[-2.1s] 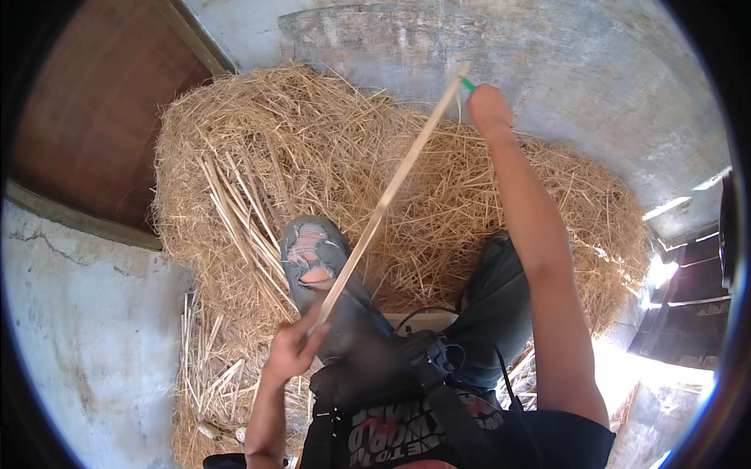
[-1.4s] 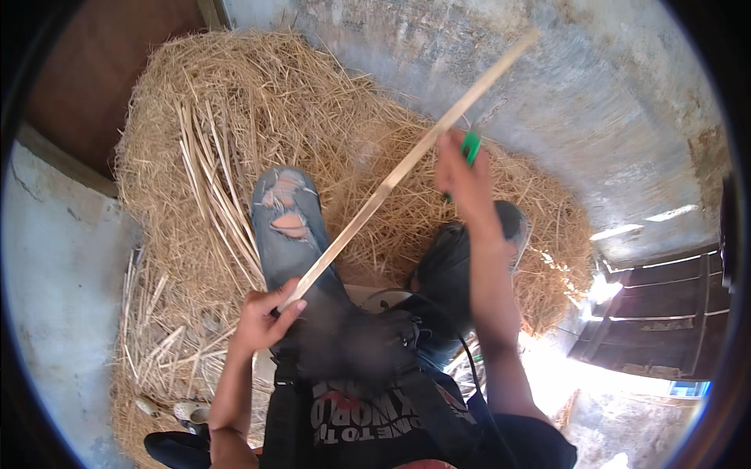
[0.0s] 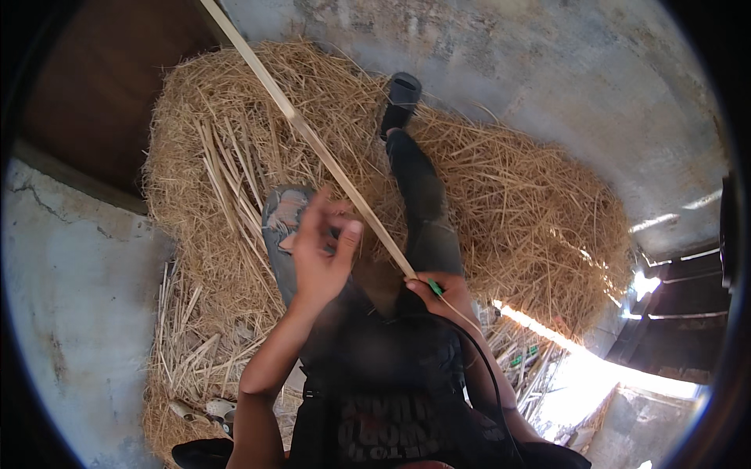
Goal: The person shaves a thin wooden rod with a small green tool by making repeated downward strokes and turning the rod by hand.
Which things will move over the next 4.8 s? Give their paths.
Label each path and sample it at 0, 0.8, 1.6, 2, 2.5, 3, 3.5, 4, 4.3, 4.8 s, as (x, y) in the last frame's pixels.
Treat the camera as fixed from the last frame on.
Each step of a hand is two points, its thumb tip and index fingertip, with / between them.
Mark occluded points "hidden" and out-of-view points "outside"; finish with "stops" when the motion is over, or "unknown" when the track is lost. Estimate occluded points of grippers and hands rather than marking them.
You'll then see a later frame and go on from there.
thin flat wooden rod: (296, 120) (353, 273) (370, 247) (359, 251) (360, 255) (357, 256) (343, 279) (325, 292) (313, 295) (318, 293)
small green utility knife: (438, 290) (534, 259) (461, 266) (383, 259) (376, 261) (371, 256) (490, 188) (448, 224) (434, 225) (426, 227)
left hand: (352, 221)/(333, 193) (332, 284)/(329, 273) (357, 270)/(357, 262) (356, 263)/(356, 263) (357, 267)/(363, 263) (350, 275)/(353, 263) (343, 292)/(343, 286) (314, 308)/(315, 307) (297, 314)/(297, 306) (306, 308)/(306, 300)
right hand: (409, 285)/(412, 276) (522, 247)/(530, 233) (448, 263)/(448, 272) (382, 267)/(388, 268) (384, 273)/(387, 268) (376, 264)/(382, 254) (471, 195)/(484, 202) (441, 224)/(435, 230) (433, 226)/(430, 241) (423, 227)/(424, 239)

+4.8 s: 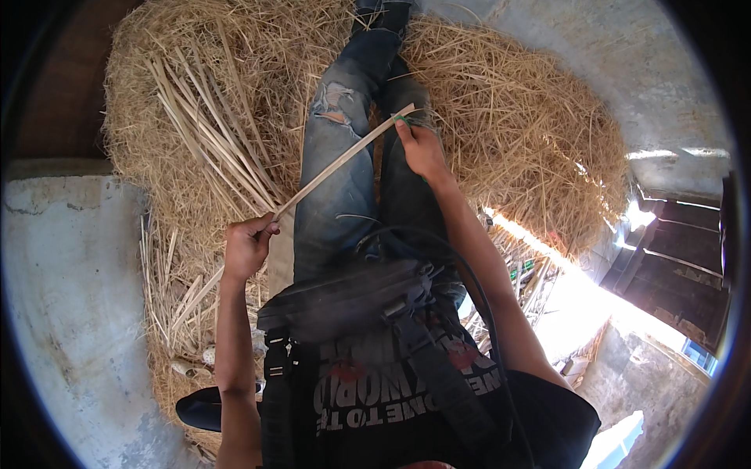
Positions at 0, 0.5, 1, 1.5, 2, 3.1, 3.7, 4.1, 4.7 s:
thin flat wooden rod: (286, 206) (315, 186) (296, 208) (288, 205) (300, 194) (317, 180) stops
small green utility knife: (402, 122) (395, 132) (362, 160) (382, 147) (351, 156) (348, 164) (344, 164) (358, 147) (377, 142)
left hand: (274, 225)/(273, 216) (310, 197)/(309, 190) (284, 226)/(281, 222) (279, 221)/(275, 213) (294, 206)/(290, 199) (310, 191)/(310, 193) (309, 190)/(308, 194) (306, 192)/(306, 192) (306, 194)/(310, 186)
right hand: (399, 121)/(402, 137) (392, 131)/(398, 150) (357, 161)/(367, 175) (377, 146)/(384, 170) (344, 158)/(357, 173) (350, 163)/(361, 186) (345, 160)/(364, 181) (336, 158)/(343, 159) (366, 149)/(377, 152)

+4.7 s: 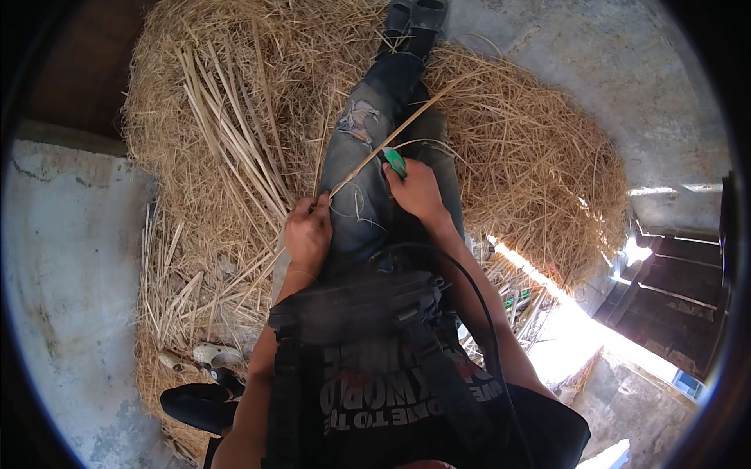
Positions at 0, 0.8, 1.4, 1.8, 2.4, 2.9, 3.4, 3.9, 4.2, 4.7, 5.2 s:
thin flat wooden rod: (334, 192) (336, 193) (334, 194) (336, 195) (338, 194) (340, 192) (346, 185) (363, 176) (372, 175) (376, 171) (356, 171)
small green utility knife: (395, 163) (381, 171) (388, 169) (376, 177) (388, 173) (382, 179) (385, 173) (378, 177) (434, 160) (407, 159) (420, 153)
left hand: (323, 206)/(328, 198) (325, 203)/(327, 203) (325, 205)/(326, 203) (326, 205)/(328, 202) (328, 207)/(331, 200) (328, 205)/(332, 198) (333, 196)/(337, 188) (342, 188)/(343, 187) (358, 188)/(361, 182) (356, 186)/(365, 172) (348, 179)/(349, 172)
right hand: (385, 168)/(394, 172) (379, 182)/(388, 184) (385, 182)/(395, 182) (376, 187)/(384, 190) (383, 186)/(393, 187) (377, 193)/(387, 197) (381, 183)/(392, 186) (381, 191)/(387, 196) (409, 160)/(412, 170) (391, 163)/(406, 169) (401, 159)/(405, 157)

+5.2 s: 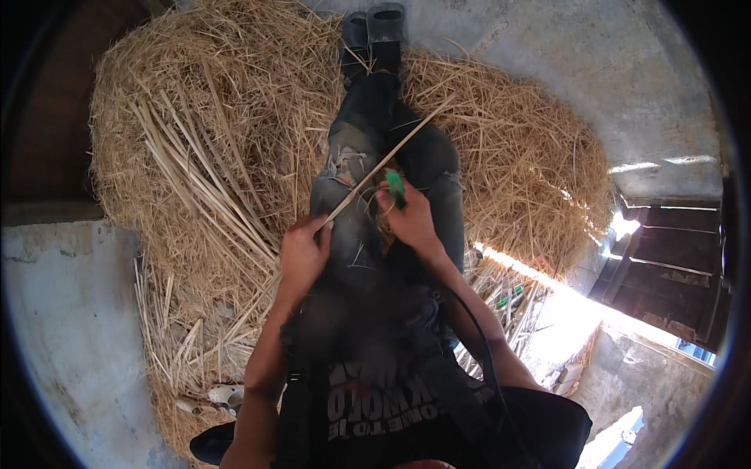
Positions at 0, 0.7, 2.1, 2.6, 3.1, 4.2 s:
thin flat wooden rod: (334, 215) (333, 220) (324, 229) (325, 223) (319, 235) (332, 213)
small green utility knife: (397, 186) (366, 201) (369, 202) (372, 177) (391, 151) (373, 233)
left hand: (328, 225)/(327, 216) (328, 231)/(324, 222) (318, 238)/(314, 235) (308, 254)/(305, 247) (293, 282)/(291, 272) (320, 236)/(320, 235)
right hand: (378, 197)/(382, 192) (369, 209)/(381, 207) (375, 212)/(382, 207) (382, 188)/(389, 180) (402, 159)/(406, 152) (369, 255)/(379, 245)

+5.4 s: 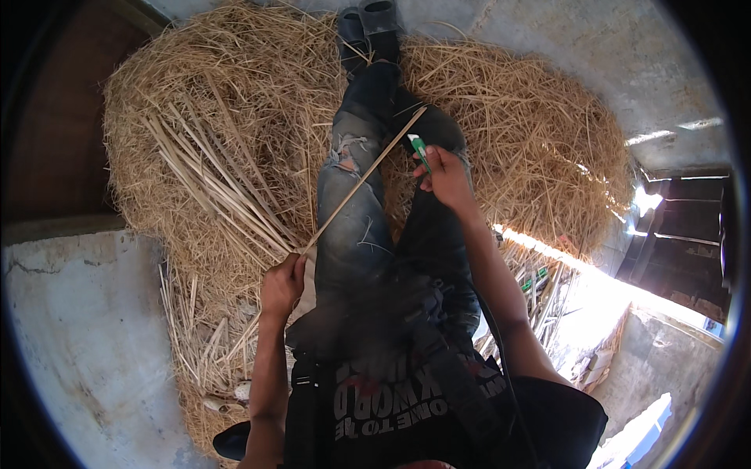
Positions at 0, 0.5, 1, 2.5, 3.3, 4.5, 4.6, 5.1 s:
thin flat wooden rod: (324, 226) (321, 227) (323, 226) (337, 216) stops
small green utility knife: (421, 151) (417, 150) (403, 157) (386, 171) (364, 192) stops
left hand: (303, 259)/(299, 264) (301, 256)/(294, 258) (305, 252)/(297, 255) (331, 230)/(321, 237) (333, 229)/(324, 236) stops
right hand: (426, 148)/(417, 160) (413, 150)/(417, 162) (398, 161)/(404, 172) (386, 173)/(394, 190) (369, 189)/(380, 205) stops

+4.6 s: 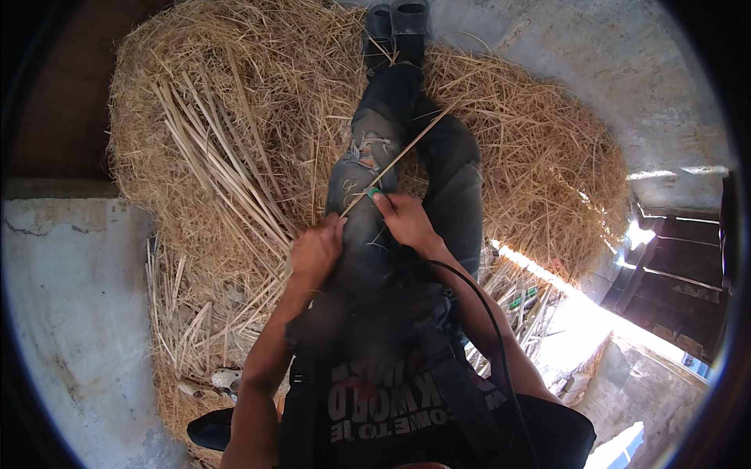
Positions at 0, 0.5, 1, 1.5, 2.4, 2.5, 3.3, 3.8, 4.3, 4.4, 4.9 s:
small green utility knife: (373, 192) (378, 191) (388, 200) (379, 203) (398, 188) (398, 189) (400, 193) (389, 195) (393, 195) (391, 193) (374, 207)
right hand: (376, 196)/(385, 212) (379, 196)/(387, 212) (383, 192)/(393, 218) (364, 217)/(375, 217) (394, 201)/(404, 201) (394, 201)/(404, 201) (392, 207)/(401, 208) (387, 207)/(396, 208) (390, 206)/(400, 206) (389, 204)/(399, 205) (380, 214)/(389, 217)

